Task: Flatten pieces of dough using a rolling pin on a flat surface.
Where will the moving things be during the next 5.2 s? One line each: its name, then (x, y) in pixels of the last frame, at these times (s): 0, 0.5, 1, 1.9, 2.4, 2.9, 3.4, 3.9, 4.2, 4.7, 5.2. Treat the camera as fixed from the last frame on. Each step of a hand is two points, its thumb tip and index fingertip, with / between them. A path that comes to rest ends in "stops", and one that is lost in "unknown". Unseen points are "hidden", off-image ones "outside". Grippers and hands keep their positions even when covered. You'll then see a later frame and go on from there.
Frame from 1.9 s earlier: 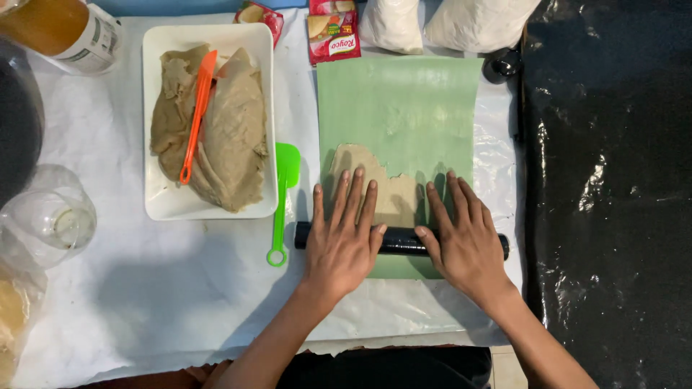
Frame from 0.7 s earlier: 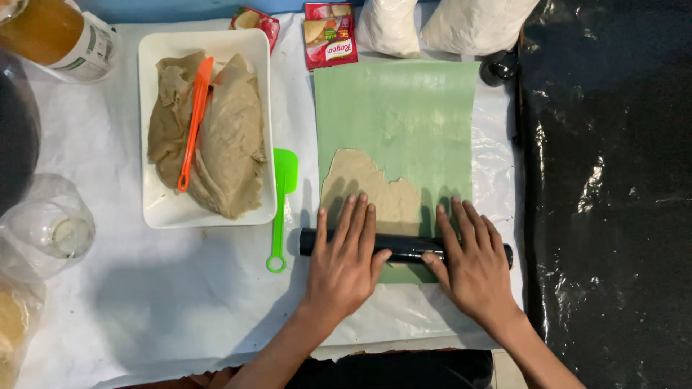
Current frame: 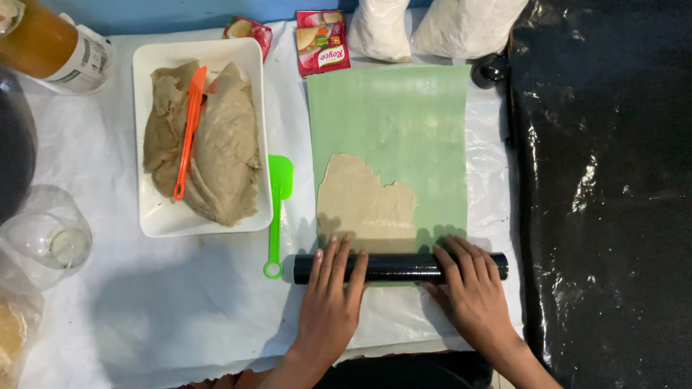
black rolling pin: (400, 268) (402, 245) (402, 219) (407, 183) (411, 167) (411, 166) (412, 166) (403, 174) stops
green spatula: (277, 212) (277, 212) (277, 212) (277, 212) (277, 213) (277, 219) (268, 268) (266, 243) (208, 228) (189, 226) (198, 218)
left hand: (365, 286)/(360, 252) (363, 259)/(361, 226) (379, 204)/(360, 158) (383, 150)/(358, 105) (302, 240)/(292, 226) (290, 254)/(270, 243) (276, 286)/(264, 265) (298, 244)/(270, 234) (211, 243)/(203, 232) (193, 230)/(177, 242) (208, 221)/(197, 235)
right hand: (425, 286)/(444, 243) (425, 263)/(438, 227) (427, 203)/(445, 160) (425, 144)/(437, 108) (438, 105)/(443, 96) (441, 103)/(446, 101) (448, 103)/(450, 109) (375, 168)/(381, 153) (345, 208)/(344, 190) (269, 232)/(273, 214) (275, 220)/(272, 227)

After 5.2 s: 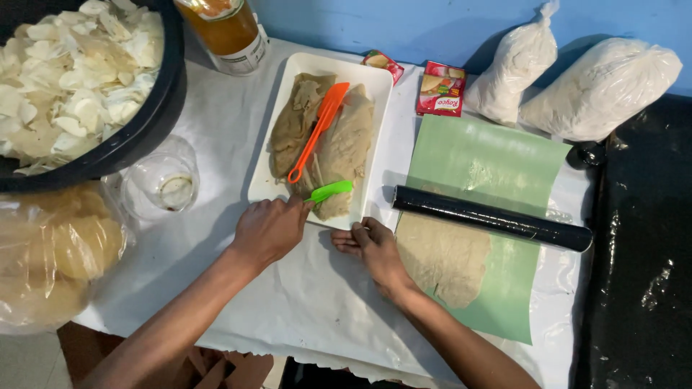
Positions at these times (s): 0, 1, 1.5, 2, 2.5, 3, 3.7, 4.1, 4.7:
green spatula: (306, 200) (314, 209) (314, 214) (322, 235) (440, 291) (457, 292) (479, 297) (449, 280) (363, 199)
small piece of dough: (334, 206) (333, 203) (337, 204) (355, 214) (476, 275) (476, 276) (485, 270) stops
left hand: (308, 205)/(292, 215) (305, 232)/(302, 221) (307, 222)/(298, 230) (327, 231)/(315, 261) (441, 306)/(434, 303) (442, 332)/(454, 281) (470, 338)/(477, 285) (432, 322)/(443, 273) (432, 214)/(446, 180)
right hand: (355, 224)/(349, 230) (352, 226)/(341, 224) (353, 222)/(341, 224) (371, 239)/(360, 228) (511, 324)/(545, 309) (497, 320)/(520, 303) (502, 324)/(518, 299) (500, 324)/(518, 302) (492, 327)/(514, 304)

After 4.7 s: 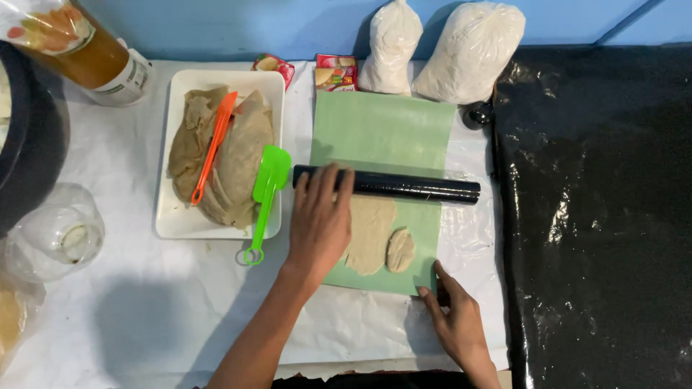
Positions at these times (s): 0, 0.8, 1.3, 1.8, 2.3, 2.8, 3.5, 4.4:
black rolling pin: (386, 185) (397, 267) (392, 251) (394, 220) (395, 273) (393, 288) (399, 266) (406, 257)
left hand: (337, 200)/(339, 164) (371, 280)/(382, 248) (389, 251)/(370, 209) (387, 230)/(373, 202) (381, 285)/(381, 252) (359, 304)/(373, 270) (390, 270)/(382, 230) (383, 259)/(371, 220)
right hand: (423, 290)/(440, 263) (471, 262)/(480, 251) (431, 230)/(439, 195) (449, 166)/(453, 153) (424, 277)/(442, 239) (418, 304)/(436, 261) (426, 267)/(442, 225) (423, 259)/(438, 221)

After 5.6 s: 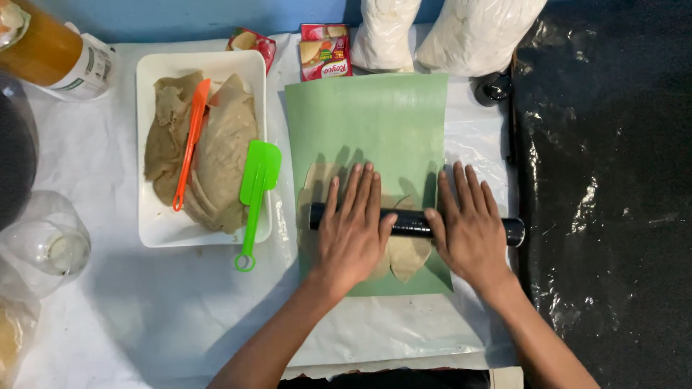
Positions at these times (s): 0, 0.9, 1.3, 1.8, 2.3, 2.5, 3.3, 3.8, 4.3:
black rolling pin: (416, 224) (413, 257) (411, 267) (410, 229) (411, 186) (410, 180) (404, 253) (404, 220) (403, 222)
left hand: (392, 217)/(375, 175) (358, 292)/(370, 253) (362, 288)/(373, 255) (384, 234)/(368, 193) (394, 144)/(367, 95) (386, 126)/(368, 97) (373, 271)/(372, 239) (385, 198)/(371, 150) (385, 223)/(368, 182)
right hand: (429, 211)/(445, 172) (435, 286)/(451, 247) (445, 286)/(453, 259) (434, 223)/(451, 185) (445, 134)/(457, 110) (456, 113)/(460, 106) (421, 262)/(435, 233) (428, 187)/(447, 148) (439, 190)/(451, 165)

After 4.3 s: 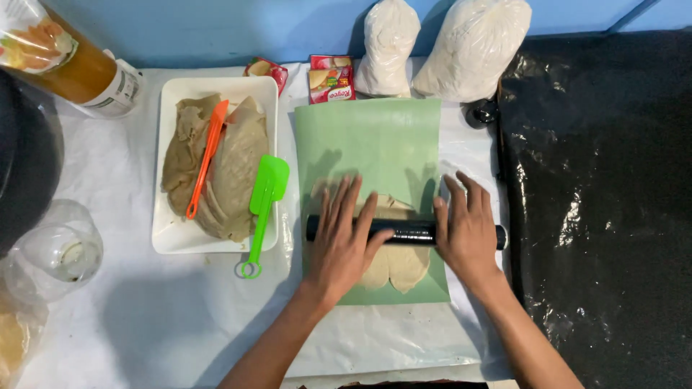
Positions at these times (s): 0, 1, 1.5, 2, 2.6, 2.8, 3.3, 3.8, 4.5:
black rolling pin: (405, 232) (411, 186) (407, 185) (402, 256) (406, 207) (406, 200) (408, 208) (401, 275) (402, 275)
left hand: (388, 233)/(372, 195) (392, 143)/(366, 103) (384, 202)/(385, 171) (381, 275)/(375, 241) (399, 169)/(374, 125) (395, 160)/(375, 130) (395, 227)/(389, 194) (391, 289)/(382, 244) (387, 291)/(381, 253)
right hand: (438, 202)/(449, 179) (436, 140)/(452, 119) (442, 154)/(444, 158) (425, 267)/(439, 238) (442, 157)/(458, 130) (455, 136)/(461, 123) (450, 189)/(452, 183) (427, 279)/(446, 238) (427, 282)/(454, 238)

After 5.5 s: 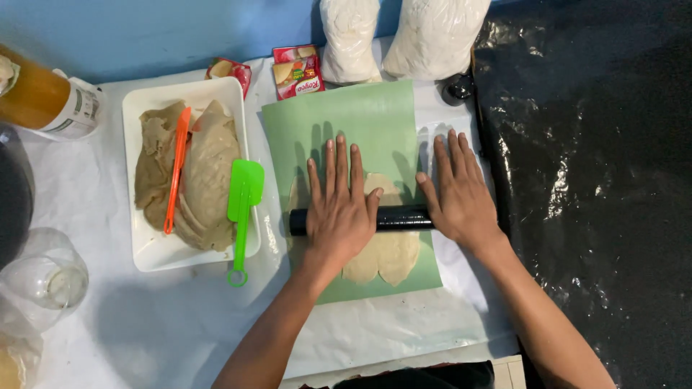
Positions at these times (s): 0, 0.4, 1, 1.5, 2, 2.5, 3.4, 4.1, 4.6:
black rolling pin: (389, 218) (394, 266) (390, 246) (390, 193) (389, 227) (392, 176) (394, 267) (382, 235) (388, 248)
left hand: (379, 190)/(352, 146) (358, 290)/(364, 253) (358, 263)/(358, 236) (372, 160)/(345, 117) (346, 242)/(340, 215) (367, 148)/(337, 109) (376, 292)/(365, 258) (369, 212)/(340, 168) (348, 266)/(338, 233)
right hand: (423, 176)/(442, 138) (424, 282)/(446, 238) (424, 263)/(434, 228) (427, 153)/(442, 119) (414, 242)/(427, 204) (421, 137)/(435, 107) (419, 263)/(427, 238) (399, 197)/(411, 161) (403, 265)/(406, 232)

